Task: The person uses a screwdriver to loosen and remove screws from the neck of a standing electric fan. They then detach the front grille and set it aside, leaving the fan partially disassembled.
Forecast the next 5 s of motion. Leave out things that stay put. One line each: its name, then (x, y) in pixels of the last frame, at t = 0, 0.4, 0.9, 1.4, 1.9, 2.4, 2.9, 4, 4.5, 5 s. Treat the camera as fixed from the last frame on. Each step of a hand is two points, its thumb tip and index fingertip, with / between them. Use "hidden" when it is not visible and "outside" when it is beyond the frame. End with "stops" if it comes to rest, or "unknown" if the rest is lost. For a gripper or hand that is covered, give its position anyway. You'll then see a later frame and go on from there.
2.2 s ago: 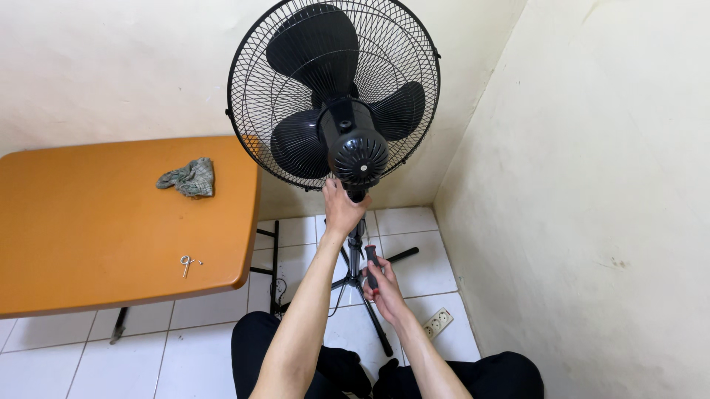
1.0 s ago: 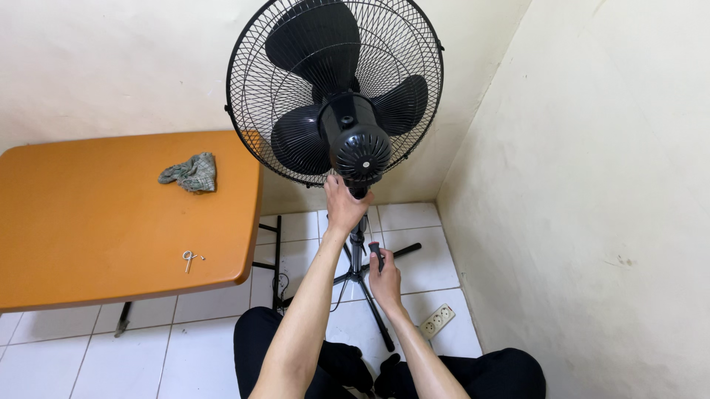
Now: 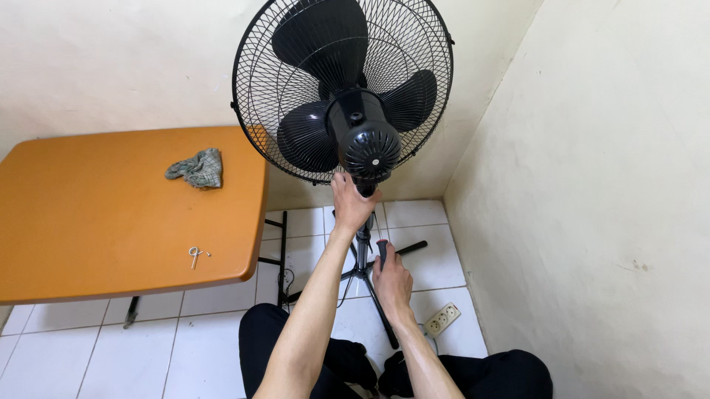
red and black screwdriver: (383, 248) (382, 247) (380, 246) (384, 246) (385, 253) (386, 251) (401, 254) (258, 248) (258, 255) (296, 251)
left hand: (376, 192)/(357, 172) (376, 191)/(358, 171) (374, 191)/(358, 174) (376, 192)/(355, 173) (376, 191)/(356, 172) (377, 193)/(359, 174) (374, 195)/(355, 167) (224, 262)/(221, 249) (230, 261)/(229, 258) (249, 249)/(243, 245)
right hand: (378, 258)/(389, 244) (375, 254)/(380, 248) (379, 251)/(376, 252) (384, 247)/(385, 261) (390, 242)/(378, 251) (392, 242)/(381, 250) (397, 258)/(393, 263) (257, 260)/(262, 249) (255, 265)/(260, 255) (293, 262)/(295, 255)

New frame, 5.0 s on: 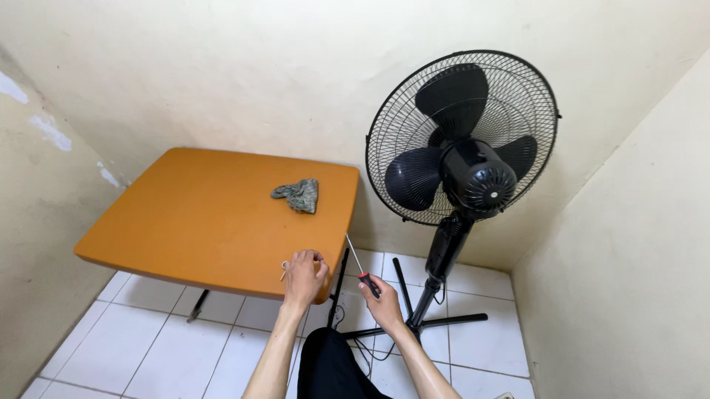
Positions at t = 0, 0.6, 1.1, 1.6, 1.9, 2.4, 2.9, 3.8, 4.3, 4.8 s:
red and black screwdriver: (364, 276) (414, 279) (464, 283) (477, 288) (475, 292) (471, 288) (462, 286) (458, 305) stops
small silver screw: hidden hidden hidden (464, 300) (462, 300) (461, 293) (456, 281) (446, 257) stops
left hand: (323, 264)/(318, 259) (385, 257)/(383, 268) (444, 284)/(438, 292) (452, 289)/(445, 291) (451, 292)/(445, 292) (446, 288)/(445, 287) (434, 265)/(439, 270) (429, 252)/(435, 253) stops
right hand: (360, 285)/(362, 280) (409, 289)/(409, 282) (446, 292)/(450, 285) (456, 294)/(464, 288) (457, 298)/(465, 291) (453, 294)/(462, 288) (458, 296)/(456, 286) (454, 316)/(459, 303) stops

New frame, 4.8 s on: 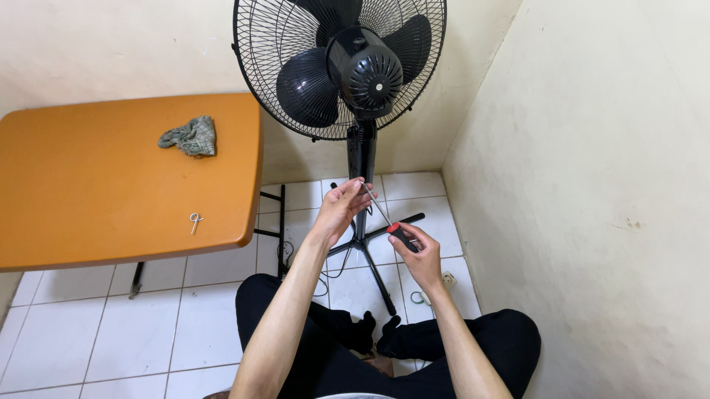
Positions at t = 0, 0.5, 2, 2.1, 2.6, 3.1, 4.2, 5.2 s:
red and black screwdriver: (394, 227) (391, 226) (386, 218) (386, 218) (389, 219) (391, 221) (394, 226) (375, 230)
small silver screw: (363, 183) (359, 181) (364, 159) (365, 158) (366, 156) (373, 160) (384, 180) hidden
left hand: (355, 182)/(365, 182) (356, 180)/(361, 178) (361, 160)/(372, 162) (362, 161)/(374, 160) (362, 160)/(368, 149) (372, 169)/(381, 166) (368, 165)/(339, 140) (364, 152)/(338, 119)
right hand: (391, 239)/(396, 225) (388, 238)/(396, 223) (383, 231)/(387, 215) (384, 231)/(388, 216) (387, 230)/(389, 216) (388, 232)/(390, 220) (392, 233)/(391, 229) (374, 237)/(373, 234)

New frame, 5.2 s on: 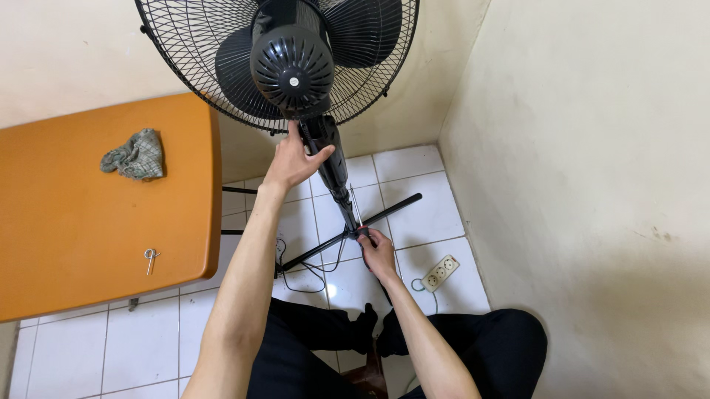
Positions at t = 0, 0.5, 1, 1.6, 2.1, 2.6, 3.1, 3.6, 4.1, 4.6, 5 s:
red and black screwdriver: (362, 228) (360, 226) (358, 224) (355, 241) (360, 243) (363, 242) (364, 247) stops
black standing fan: (294, 69) (293, 57) (294, 66) (306, 77) (317, 91) (316, 92) (316, 103) stops
left hand: (331, 149)/(295, 112) (329, 138)/(299, 105) (333, 146)/(302, 110) (340, 159)/(299, 120) (347, 162)/(312, 140) (347, 166)/(310, 148) (345, 174)/(311, 154) (346, 177)/(311, 155) stops
right hand: (361, 236)/(360, 231) (357, 233)/(357, 228) (354, 228)/(354, 226) (349, 233)/(360, 229) (356, 230)/(360, 230) (360, 234)/(365, 235) (360, 238)/(366, 240) stops

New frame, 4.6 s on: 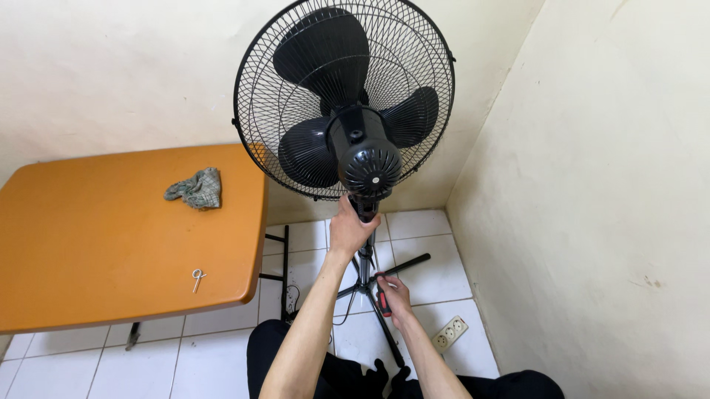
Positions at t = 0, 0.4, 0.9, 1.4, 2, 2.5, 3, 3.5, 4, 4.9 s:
red and black screwdriver: (382, 290) (381, 286) (383, 285) (383, 288) (384, 283) (382, 281) (383, 273) (384, 280) (382, 276) (386, 267)
black standing fan: (363, 154) (361, 154) (362, 154) (361, 153) (361, 153) (361, 151) (363, 145) (364, 139) (364, 136) (366, 131)
left hand: (378, 216)/(350, 195) (377, 216)/(350, 194) (377, 216)/(351, 196) (377, 216)/(351, 197) (377, 215)/(351, 195) (377, 213)/(350, 194) (381, 209)/(349, 190) (378, 205)/(347, 186) (380, 203)/(352, 189) (380, 200)/(352, 184)
right hand: (380, 278)/(380, 280) (383, 277)/(379, 283) (379, 277)/(383, 281) (381, 275)/(383, 280) (385, 274)/(382, 280) (379, 278)/(381, 278) (374, 278)/(385, 275) (382, 274)/(382, 276) (383, 266)/(382, 269) (383, 264)/(382, 268)

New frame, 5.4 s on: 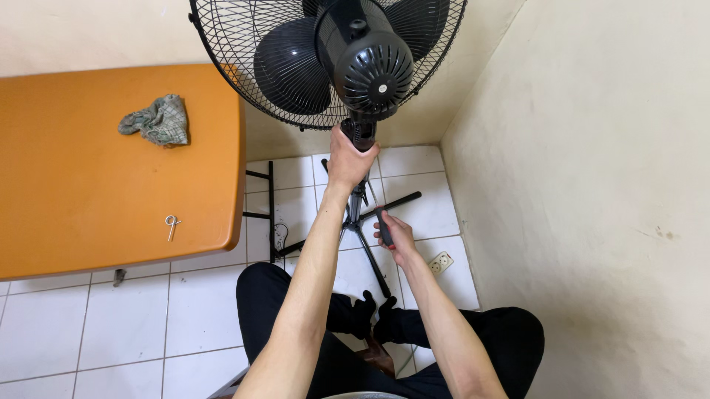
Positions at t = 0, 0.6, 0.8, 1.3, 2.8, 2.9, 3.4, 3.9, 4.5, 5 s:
red and black screwdriver: (382, 222) (381, 225) (381, 221) (382, 222) (371, 229) (366, 229) (367, 221) (373, 226) (376, 227) (374, 221)
black standing fan: (365, 62) (360, 63) (363, 62) (365, 63) (358, 66) (366, 67) (368, 72) (367, 66) (368, 72) (367, 76)
right hand: (384, 212)/(378, 217) (379, 214)/(377, 217) (382, 214)/(379, 216) (382, 210)/(378, 212) (376, 217)/(365, 223) (374, 217)/(363, 219) (362, 221)/(369, 223) (377, 213)/(367, 212) (376, 215)/(372, 218) (370, 218)/(372, 224)

